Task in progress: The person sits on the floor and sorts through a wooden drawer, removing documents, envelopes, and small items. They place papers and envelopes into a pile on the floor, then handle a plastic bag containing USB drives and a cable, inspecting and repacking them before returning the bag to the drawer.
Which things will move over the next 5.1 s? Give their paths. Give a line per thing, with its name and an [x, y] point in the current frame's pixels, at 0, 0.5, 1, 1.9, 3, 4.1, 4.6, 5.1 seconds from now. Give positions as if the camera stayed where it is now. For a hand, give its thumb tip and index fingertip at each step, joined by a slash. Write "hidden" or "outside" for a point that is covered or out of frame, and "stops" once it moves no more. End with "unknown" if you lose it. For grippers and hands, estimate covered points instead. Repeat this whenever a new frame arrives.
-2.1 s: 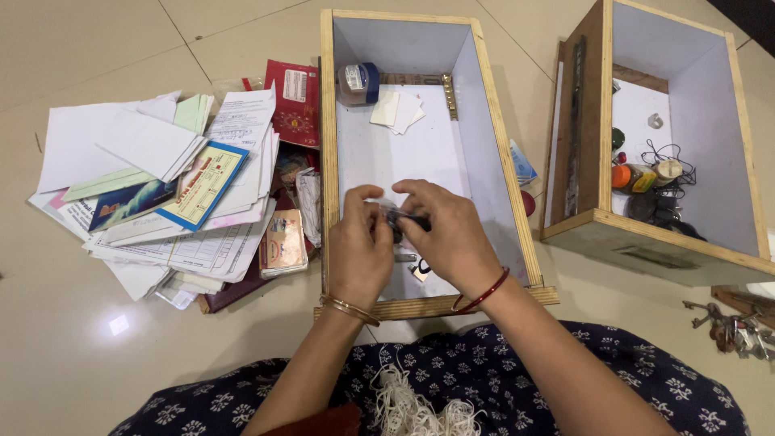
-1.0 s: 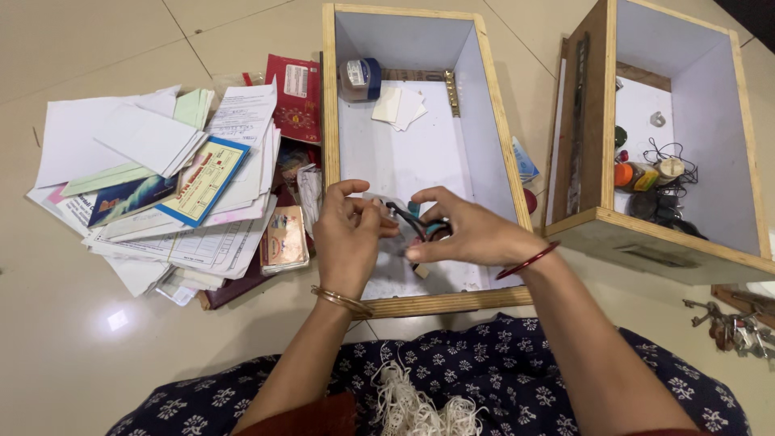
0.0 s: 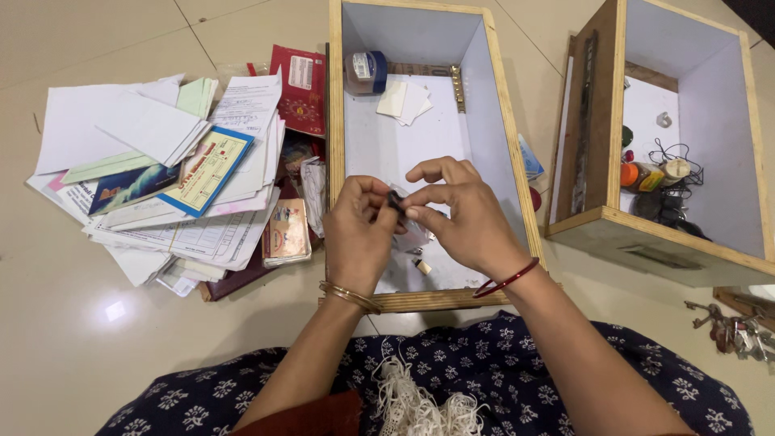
clear plastic bag: [406, 225] [415, 220] [397, 217] [407, 226] [416, 220] [404, 204] [401, 204] [414, 208]
short black cable: [398, 205] [422, 206] [428, 216] [403, 207] [416, 223] [413, 206] [409, 204] [416, 200]
left hand: [394, 201]/[387, 191] [407, 208]/[402, 200] [389, 196]/[383, 195] [392, 198]/[385, 193] [410, 207]/[409, 200] [386, 194]/[370, 177] [390, 198]/[378, 174] [397, 198]/[395, 179]
right hand: [411, 213]/[407, 204] [422, 206]/[439, 173] [440, 247]/[432, 182] [422, 217]/[410, 210] [417, 206]/[417, 190] [410, 231]/[422, 188] [421, 235]/[424, 211] [430, 229]/[434, 206]

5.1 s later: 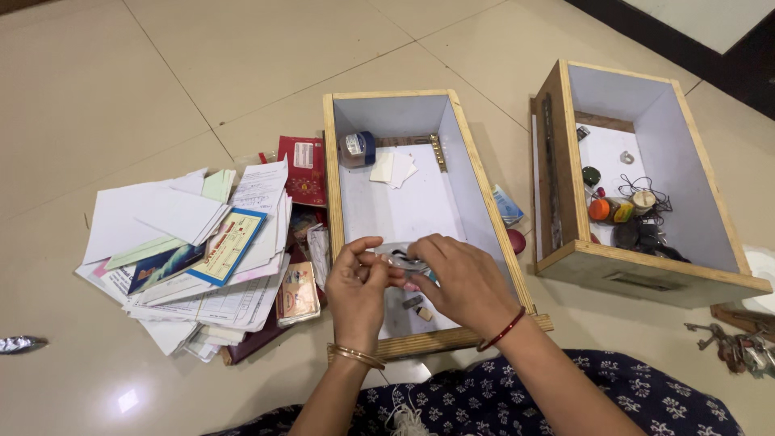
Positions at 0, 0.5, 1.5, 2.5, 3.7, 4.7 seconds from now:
clear plastic bag: [400, 264] [393, 261] [359, 258] stops
short black cable: [401, 257] [388, 262] [354, 265] stops
pink USB drive: hidden [411, 283] [411, 283] [411, 283] [430, 247] [437, 290]
left hand: [385, 257]/[382, 241] [440, 297]/[361, 223] [391, 264]/[351, 232] stops
right hand: [414, 281]/[415, 261] [408, 266]/[407, 257] [447, 272]/[450, 246] [423, 325]/[418, 325] [432, 252]/[434, 252] [417, 256]/[412, 255]

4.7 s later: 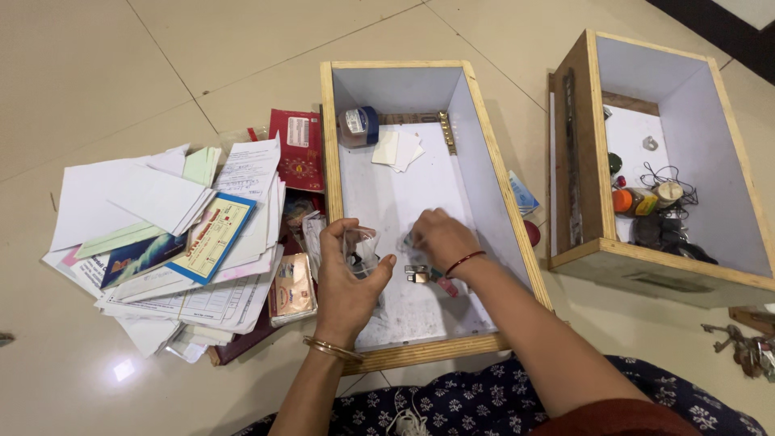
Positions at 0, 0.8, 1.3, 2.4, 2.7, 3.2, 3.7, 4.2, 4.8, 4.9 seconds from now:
clear plastic bag: [361, 252] [367, 251] [396, 259] [407, 268] [405, 269] [387, 263] [389, 265] stops
short black cable: [355, 259] [360, 260] hidden [418, 268] hidden hidden hidden hidden hidden hidden
teal USB drive: [441, 265] [441, 265] [441, 265] [441, 265] [441, 265] [441, 265] [441, 265] [436, 274] [440, 223] [437, 231]
left hand: [393, 259]/[357, 222] [398, 263]/[361, 223] [422, 274]/[385, 227] [434, 289]/[400, 240] [429, 282]/[391, 237] [417, 272]/[374, 234] [419, 276]/[378, 236] [420, 275]/[379, 236] [424, 276]/[385, 237] [426, 276]/[387, 236]
right hand: [424, 244]/[419, 244] [421, 244]/[420, 233] [444, 218]/[442, 205] [414, 283]/[427, 261] [425, 269]/[427, 248] [459, 270]/[444, 252] [445, 270]/[441, 250] [442, 282]/[438, 260] [446, 227]/[444, 217] [442, 231]/[436, 218]

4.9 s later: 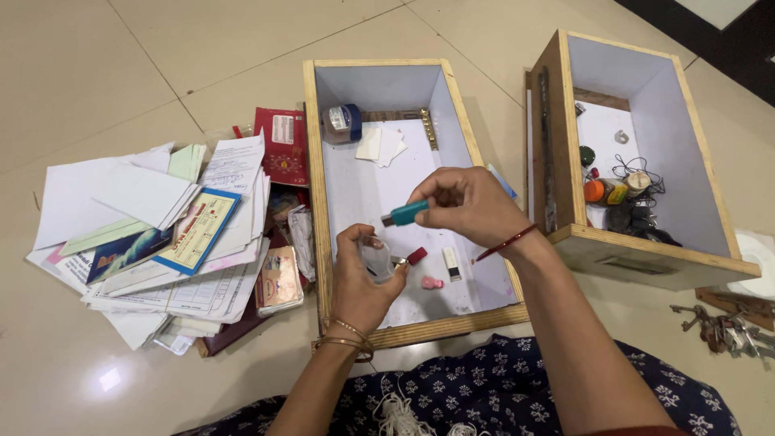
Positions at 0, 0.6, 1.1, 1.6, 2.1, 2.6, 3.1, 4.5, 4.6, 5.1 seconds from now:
clear plastic bag: [377, 259] [369, 256] [321, 243] [327, 243] [330, 245] [337, 247] [344, 248] [365, 253] stops
white and black USB drive: [452, 263] [452, 263] [452, 263] [452, 263] [452, 263] [452, 263] [452, 263] [452, 263] [452, 263] [417, 234]
left hand: [407, 268]/[369, 230] [398, 263]/[358, 229] [351, 243]/[309, 213] [360, 246]/[320, 215] [362, 250]/[323, 217] [368, 252]/[330, 217] [372, 254]/[336, 218] [390, 264]/[356, 227] stops
right hand: [420, 222]/[414, 211] [398, 221]/[395, 216] [391, 250]/[380, 220] [399, 274]/[368, 255] [396, 276]/[364, 255] [439, 234]/[425, 227] [426, 258]/[414, 249] [438, 225]/[440, 221] [444, 247]/[442, 233] [445, 256]/[441, 241]

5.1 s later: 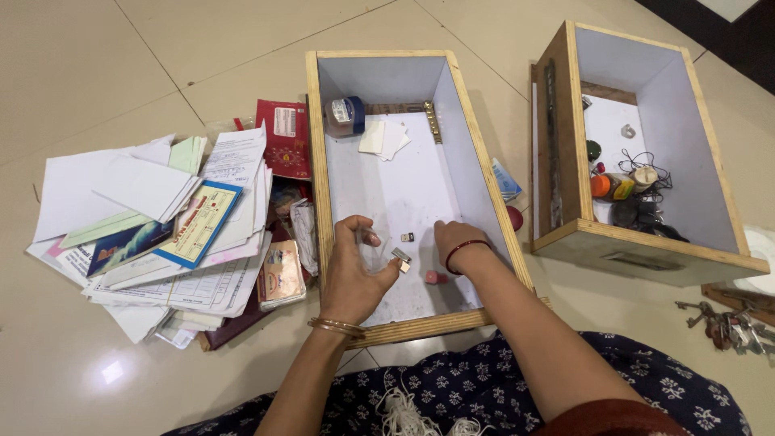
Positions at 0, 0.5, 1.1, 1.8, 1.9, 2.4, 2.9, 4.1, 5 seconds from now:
white and black USB drive: [428, 235] [388, 199] hidden hidden hidden hidden hidden hidden hidden
pink USB drive: [436, 277] [436, 277] [436, 277] [436, 277] [433, 275] [412, 258] [382, 234] hidden hidden
right hand: [451, 252]/[446, 236] [391, 205]/[390, 177] [382, 231]/[370, 210] [433, 269]/[431, 254] [434, 277]/[438, 261] [416, 263]/[423, 249] [388, 249]/[386, 231] [405, 267]/[391, 248] [401, 258]/[402, 250]

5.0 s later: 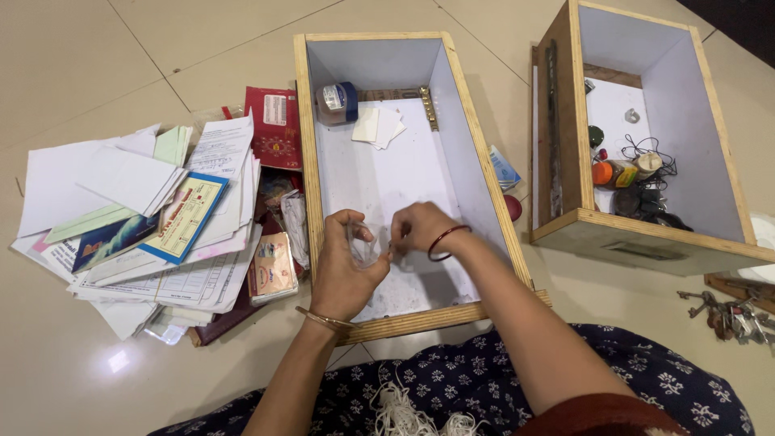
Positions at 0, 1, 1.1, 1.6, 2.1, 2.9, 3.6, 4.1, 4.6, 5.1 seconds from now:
gold USB adapter: [396, 253] [392, 206] [395, 204] [382, 207] hidden hidden hidden hidden hidden hidden
tiny black and silver USB dongle: [401, 228] [401, 228] [401, 228] [401, 228] [401, 228] [402, 208] [403, 191] [401, 183] [396, 180] [398, 177]
right hand: [396, 251]/[397, 243] [401, 195]/[391, 194] [403, 192]/[391, 194] [391, 193]/[383, 196] [384, 202]/[382, 201] [409, 239]/[406, 234] [408, 181]/[396, 181] [406, 176]/[385, 172] [407, 174]/[394, 172] [407, 175]/[400, 171]

